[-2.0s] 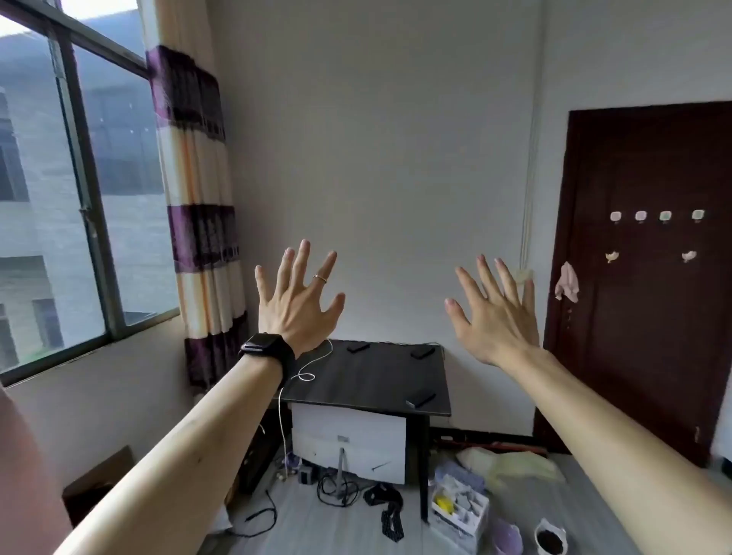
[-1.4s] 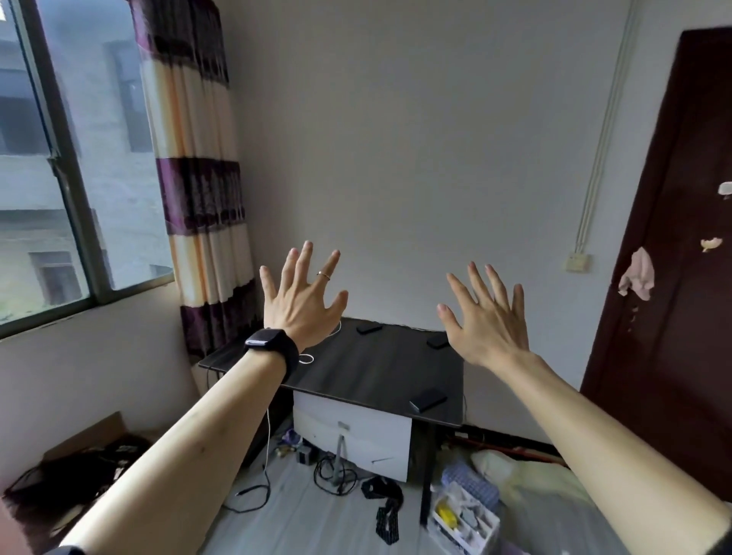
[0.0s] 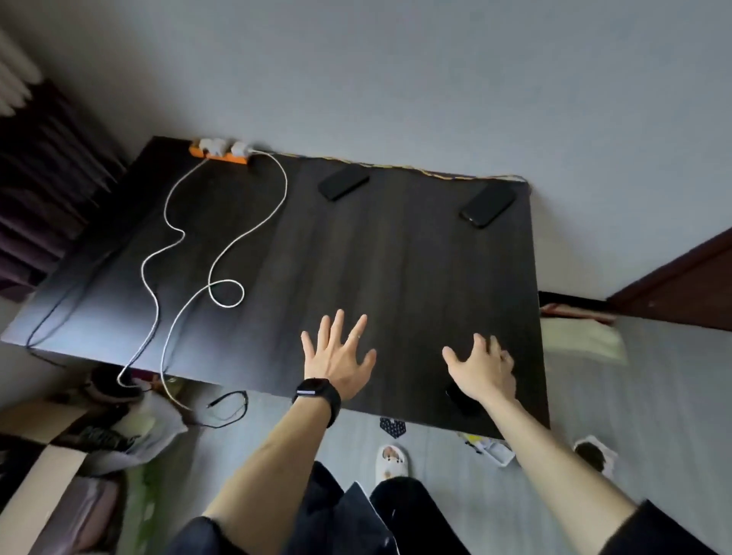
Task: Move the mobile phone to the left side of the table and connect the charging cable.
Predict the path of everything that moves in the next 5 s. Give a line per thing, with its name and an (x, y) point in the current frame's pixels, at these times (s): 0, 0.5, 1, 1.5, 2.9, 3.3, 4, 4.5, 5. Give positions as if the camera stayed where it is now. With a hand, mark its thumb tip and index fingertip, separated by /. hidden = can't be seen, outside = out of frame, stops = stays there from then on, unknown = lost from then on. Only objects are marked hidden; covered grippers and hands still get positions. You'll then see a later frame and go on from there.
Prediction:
black smartphone: (461, 396) (485, 378) (444, 403) (344, 310) (147, 346) (158, 337) (154, 365) (154, 365) hidden
left hand: (372, 347)/(362, 313) (364, 385)/(368, 348) (362, 360)/(365, 348) (316, 292)/(315, 288) (69, 329)/(70, 315) (93, 337)/(89, 310) (100, 280)/(105, 258) (143, 198)/(141, 182) (163, 189)/(164, 178)
right hand: (446, 348)/(479, 336) (446, 376)/(489, 372) (422, 396)/(452, 400) (330, 314)/(336, 309) (138, 346)/(153, 321) (181, 334)/(201, 312) (167, 302)/(190, 290) (179, 189)/(196, 178) (208, 156)/(218, 142)

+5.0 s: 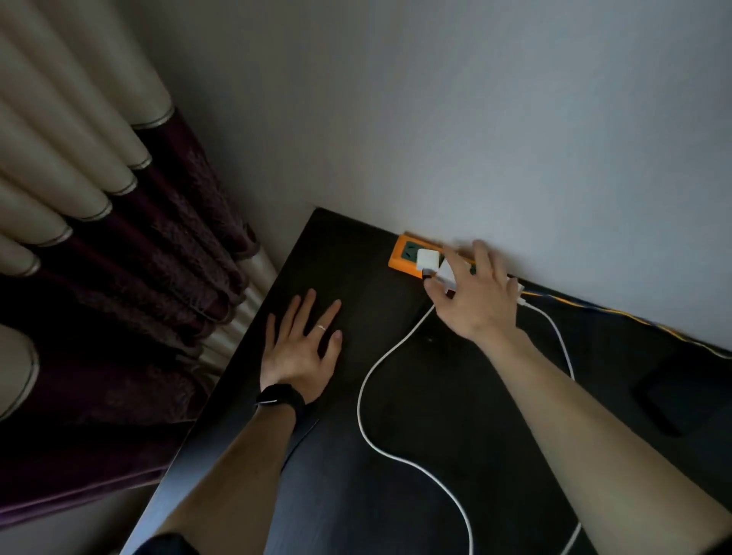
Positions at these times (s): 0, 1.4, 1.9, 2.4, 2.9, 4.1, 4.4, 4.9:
small white charger plug: (428, 260) (440, 249) (433, 255) (424, 256) (419, 256) (416, 246) stops
black multi-head charging cable: (297, 446) (350, 474) (406, 423) (410, 419) (410, 425) (373, 421) (353, 422) (353, 422)
white charger with orange marking and white cable: (448, 274) hidden (509, 339) stops
white charger with looped white cable: (516, 289) (546, 329) stops
left hand: (335, 333)/(332, 299) (334, 335)/(329, 300) (334, 335)/(330, 300) (334, 335)/(329, 300) (337, 334)/(330, 298) (336, 336)/(332, 301) (332, 336)/(330, 303) outside
right hand: (430, 281)/(446, 247) (427, 259)/(445, 242) (424, 263)/(432, 243) (422, 262)/(427, 245) (421, 263)/(423, 241) (401, 256)/(410, 218) (380, 374)/(420, 332) outside

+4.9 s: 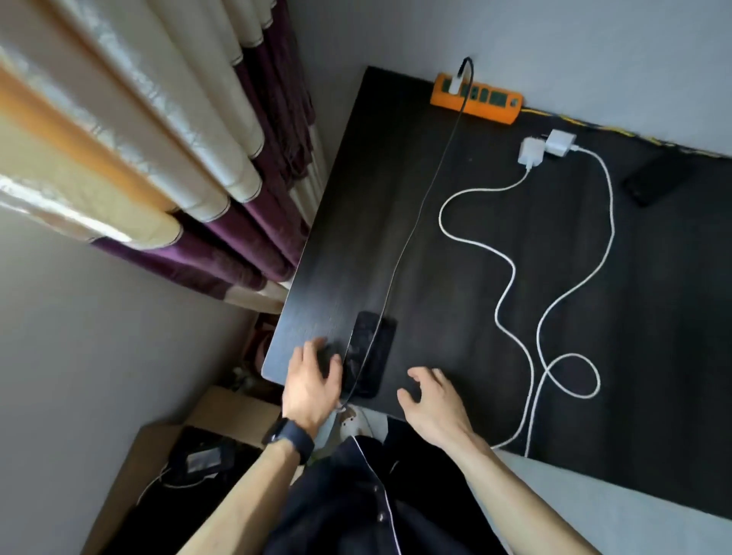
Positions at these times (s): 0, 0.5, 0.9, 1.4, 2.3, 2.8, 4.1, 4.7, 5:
black multi-head charging cable: (391, 280) (382, 302) (392, 301) (352, 316) (333, 337) (333, 364) (336, 353) (366, 330) (357, 353)
left hand: (335, 359)/(326, 346) (341, 414)/(329, 410) (358, 425)/(351, 419) (378, 426)/(386, 441) outside (252, 550)/(254, 530) (178, 551)/outside (247, 548)/outside outside/(235, 547)
right hand: (402, 389)/(408, 373) (382, 428)/(384, 425) (391, 450)/(381, 437) (422, 440)/(418, 444) (390, 538)/(380, 524) (329, 526)/(316, 534) (342, 479)/(327, 504) (321, 461)/(303, 486) (314, 469)/(312, 471)

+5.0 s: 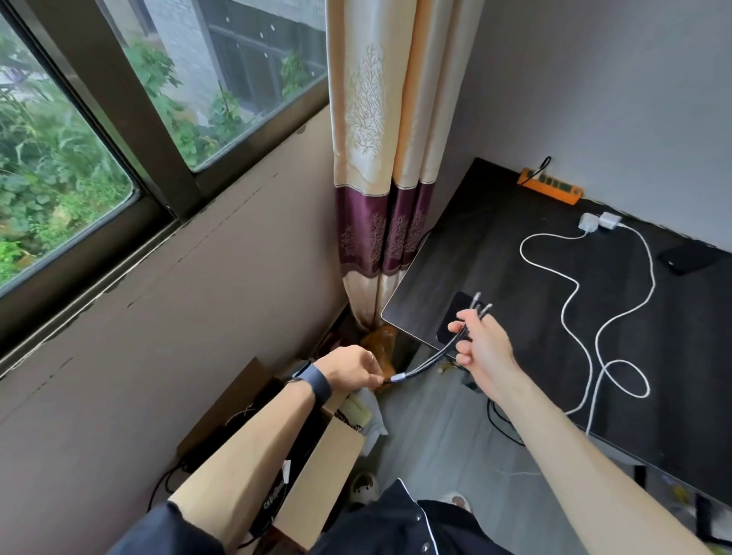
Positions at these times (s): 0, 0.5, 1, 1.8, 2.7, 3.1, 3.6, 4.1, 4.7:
black smartphone: (457, 317) (457, 317) (457, 317) (462, 319) (493, 312) (507, 301) (507, 281) (520, 285) (523, 286)
black multi-head charging cable: (417, 370) (458, 389) (495, 408) (497, 445) (528, 409) (537, 382) (547, 388) (545, 377) (543, 382)
left hand: (385, 377)/(382, 379) (453, 329)/(455, 318) (499, 333)/(495, 332) (469, 342)/(451, 328) (516, 317)/(508, 322) (506, 313)/(494, 295) (505, 285)/(508, 278) (520, 287)/(520, 283) (523, 288)/(518, 279)
right hand: (462, 315)/(458, 320) (458, 338)/(446, 345) (486, 347)/(479, 366) (505, 397)/(504, 413) (518, 333)/(519, 338) (534, 314)/(551, 343) (554, 316)/(538, 318) (551, 307)/(540, 309) (554, 313)/(541, 316)

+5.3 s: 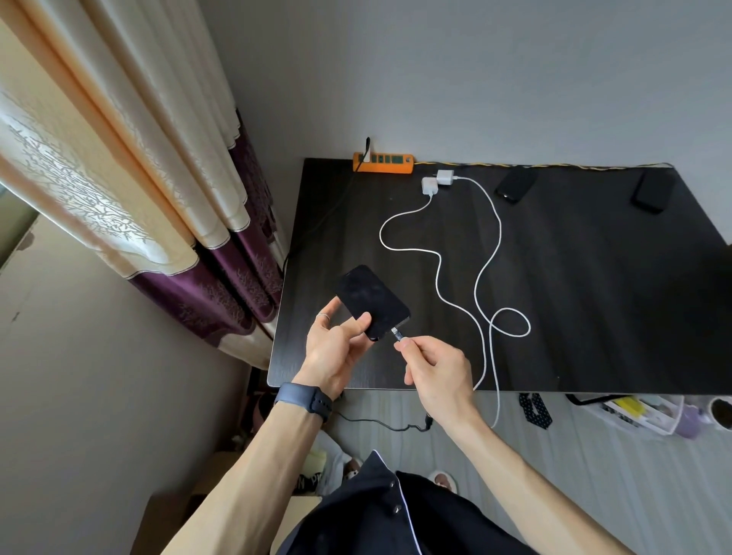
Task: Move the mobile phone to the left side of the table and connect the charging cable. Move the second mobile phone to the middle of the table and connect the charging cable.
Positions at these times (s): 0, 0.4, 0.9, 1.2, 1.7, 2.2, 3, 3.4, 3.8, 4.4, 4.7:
black smartphone: (373, 302) (373, 296) (370, 320) (343, 347) (325, 338) (327, 333) (317, 328) stops
black multi-head charging cable: (427, 425) (421, 426) (393, 434) (343, 443) (318, 227) stops
left hand: (370, 319)/(349, 299) (371, 317)/(342, 290) (361, 340)/(349, 301) (329, 361)/(325, 325) (313, 347)/(306, 319) (342, 355)/(324, 322) (336, 355)/(320, 326) (345, 353)/(334, 328) (418, 319)/(418, 293) (500, 229)/(496, 211) (525, 208)/(516, 189)
right hand: (405, 340)/(397, 356) (407, 341)/(394, 353) (381, 356)/(379, 374) (369, 385)/(367, 382) (381, 381)/(385, 350) (383, 373)/(384, 351) (394, 395)/(379, 369) (399, 383)/(396, 363) (478, 340)/(476, 324) (551, 251)/(553, 242) (554, 243)/(560, 225)

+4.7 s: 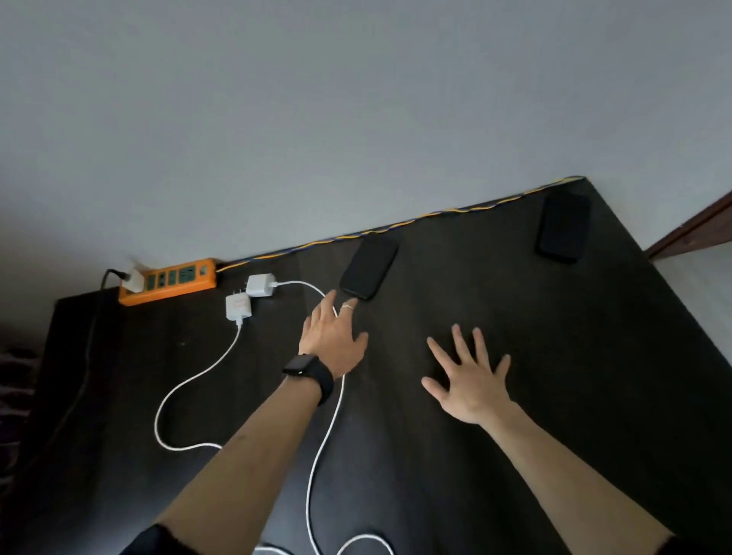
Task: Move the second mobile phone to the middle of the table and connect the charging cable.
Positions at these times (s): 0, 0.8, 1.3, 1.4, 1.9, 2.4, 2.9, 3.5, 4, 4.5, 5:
black smartphone with silver rim: (369, 267) (372, 302) (295, 462) (276, 529) outside outside outside outside stops
white charger with orange marking and white cable: (238, 306) (238, 306) (238, 306) (238, 306) (238, 306) (238, 306) (238, 306) (238, 306) (238, 306) (214, 306) (167, 273)
left hand: (365, 334)/(352, 298) (359, 307)/(380, 314) (283, 546)/(280, 513) outside outside outside outside outside (135, 443)/(125, 409) (142, 441)/(132, 407) (140, 440)/(130, 405)
right hand: (422, 375)/(431, 333) (423, 374)/(435, 334) (306, 489)/(305, 492) (265, 551)/(272, 550) outside outside outside outside/(165, 554) (216, 350)/(251, 335) (198, 313)/(229, 299) (168, 283)/(173, 257)

